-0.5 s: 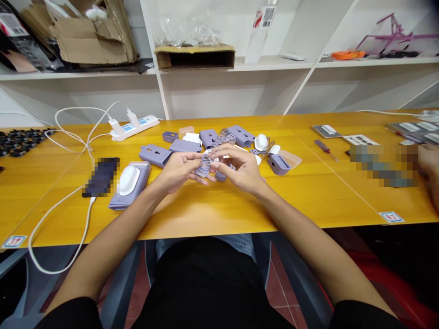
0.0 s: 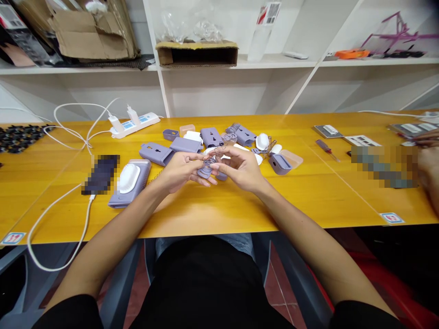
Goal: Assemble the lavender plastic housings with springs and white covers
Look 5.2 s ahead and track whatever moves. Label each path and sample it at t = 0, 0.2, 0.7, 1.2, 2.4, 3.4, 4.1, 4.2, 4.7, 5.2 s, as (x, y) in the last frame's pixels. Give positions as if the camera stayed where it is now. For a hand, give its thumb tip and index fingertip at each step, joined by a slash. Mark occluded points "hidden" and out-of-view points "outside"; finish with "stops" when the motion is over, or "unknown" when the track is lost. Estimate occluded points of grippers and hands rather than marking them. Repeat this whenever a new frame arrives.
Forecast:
metal coil spring: (208, 163) (211, 159) (221, 152) (237, 162) (235, 172) (234, 173) (239, 173) (241, 170) (241, 163) (240, 157)
lavender oval spring plate: (205, 169) (205, 169) (206, 169) (206, 164) (208, 157) (208, 155) stops
left hand: (212, 165)/(214, 166) (213, 164)/(214, 166) (213, 164)/(214, 163) (214, 159)/(209, 157) (214, 159)/(209, 156) (212, 158)/(210, 152) (213, 163)/(208, 144) (213, 163)/(208, 143) (212, 165)/(212, 143) (212, 164)/(213, 141)
right hand: (210, 167)/(210, 156) (210, 167)/(211, 156) (210, 167)/(217, 159) (210, 165)/(218, 161) (209, 166)/(218, 163) (210, 167)/(214, 163) (212, 166)/(217, 161) (212, 165)/(218, 160) (213, 162)/(223, 157) (215, 159)/(225, 154)

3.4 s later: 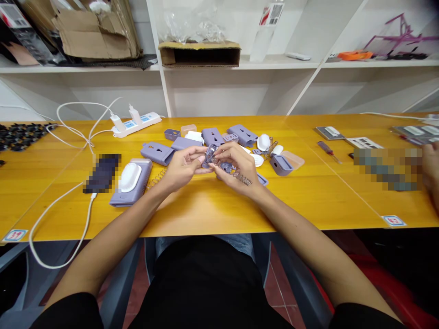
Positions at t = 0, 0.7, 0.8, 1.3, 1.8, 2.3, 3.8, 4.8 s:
metal coil spring: (236, 174) (241, 173) (242, 171) (243, 163) (242, 158) (241, 165) (218, 156) (219, 157)
left hand: (214, 158)/(212, 152) (214, 163)/(209, 144) (215, 163)/(210, 143) (213, 165)/(214, 143) (213, 164)/(215, 141) (212, 162)/(213, 144) (207, 159)/(212, 138) (215, 162)/(209, 148)
right hand: (212, 167)/(215, 163) (214, 166)/(219, 161) (214, 165)/(220, 160) (215, 162)/(225, 157) (217, 159)/(227, 154) (215, 165)/(221, 158) (220, 163)/(221, 160) (223, 158)/(224, 157)

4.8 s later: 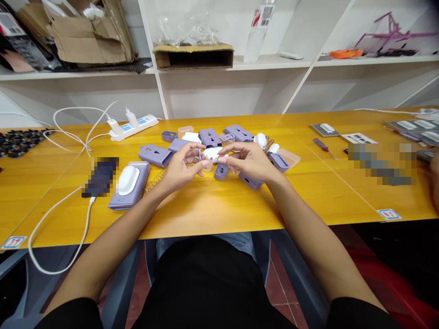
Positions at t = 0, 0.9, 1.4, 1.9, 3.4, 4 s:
metal coil spring: (215, 157) (197, 149) (198, 150) (198, 162) (196, 190) (198, 191)
lavender oval spring plate: (200, 154) (182, 148) (182, 149) (175, 168) (178, 199) (179, 199)
flat lavender slotted plate: hidden hidden hidden (234, 167) (240, 180) (240, 177)
left hand: (211, 163)/(205, 149) (190, 142)/(184, 137) (192, 142)/(186, 135) (186, 165)/(182, 155) (185, 195)/(181, 184) (185, 196)/(182, 185)
right hand: (219, 159)/(221, 157) (217, 182)/(216, 162) (216, 185)/(211, 170) (226, 181)/(224, 166) (242, 183)/(237, 179) (242, 180)/(237, 177)

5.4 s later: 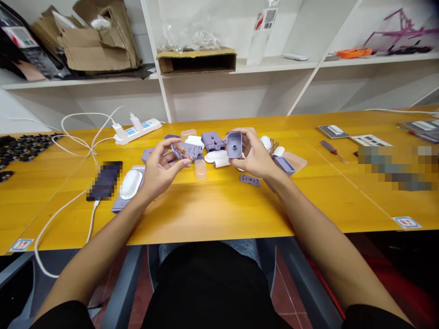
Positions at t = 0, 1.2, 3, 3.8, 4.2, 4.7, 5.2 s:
metal coil spring: (193, 155) (201, 159) (203, 165) (201, 164) (199, 166) (205, 182) (206, 186)
lavender oval spring plate: (177, 154) (182, 160) (188, 168) (186, 166) (183, 170) (189, 184) (189, 182)
short lavender cap: (235, 144) (226, 154) hidden (219, 158) (223, 157) (230, 177) (229, 188)
left hand: (191, 163)/(181, 144) (193, 170)/(185, 150) (197, 172)/(191, 151) (196, 173)/(191, 151) (199, 173)/(195, 158) (202, 197)/(197, 180) (198, 190)/(195, 176)
right hand: (229, 162)/(229, 135) (225, 169)/(220, 142) unknown

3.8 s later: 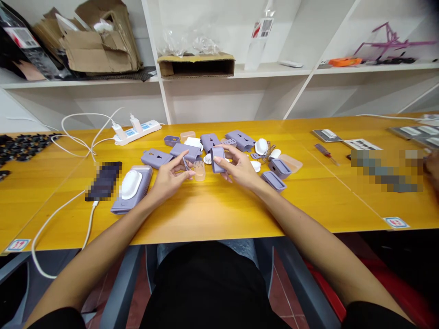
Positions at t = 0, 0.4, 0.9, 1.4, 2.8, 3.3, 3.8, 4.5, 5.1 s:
metal coil spring: (201, 164) (200, 165) (205, 181) (206, 184) stops
lavender oval spring plate: (186, 166) (183, 170) (188, 184) stops
short lavender cap: (218, 159) (222, 158) (229, 177) (227, 188) stops
long lavender housing: (157, 159) (157, 159) (157, 159) (157, 159) (165, 148) (213, 169) (193, 183) (183, 174) (179, 167)
left hand: (196, 173)/(190, 151) (198, 173)/(195, 159) (201, 197)/(196, 180) (197, 190)/(195, 177) (161, 160)/(172, 157) (198, 190)/(212, 190) (211, 194)/(203, 170) (201, 175)/(188, 153) (195, 170)/(182, 149)
right hand: (213, 158)/(213, 149) (220, 154)/(217, 147) (221, 176)/(222, 170) (220, 180)/(225, 180) (221, 163)/(225, 166) (203, 183)/(218, 145) (204, 187)/(201, 162) (218, 186)/(215, 171) (212, 185)/(215, 184)

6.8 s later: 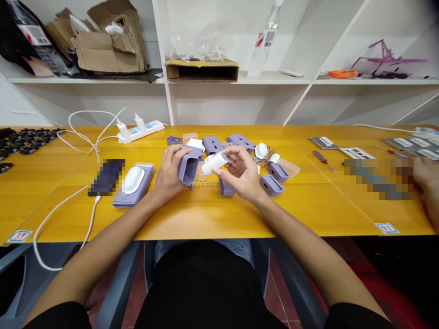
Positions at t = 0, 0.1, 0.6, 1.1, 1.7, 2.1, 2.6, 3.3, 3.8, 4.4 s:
long lavender housing: (187, 168) (188, 167) (187, 166) (186, 165) (186, 164) (187, 164) (184, 166) (186, 166) (189, 164) (183, 160)
white plastic insert: (214, 164) (210, 167) (201, 174) (201, 174) (201, 173) (200, 174) (200, 175) (201, 177) (205, 174) (187, 148)
right hand: (214, 171)/(222, 156) (209, 176)/(218, 160) (203, 180)/(210, 166) (200, 180)/(208, 167) (200, 178)/(208, 167) (198, 178)/(205, 166) (197, 177)/(206, 173) (198, 181)/(208, 176) (203, 177)/(211, 171) (246, 137)/(242, 148)

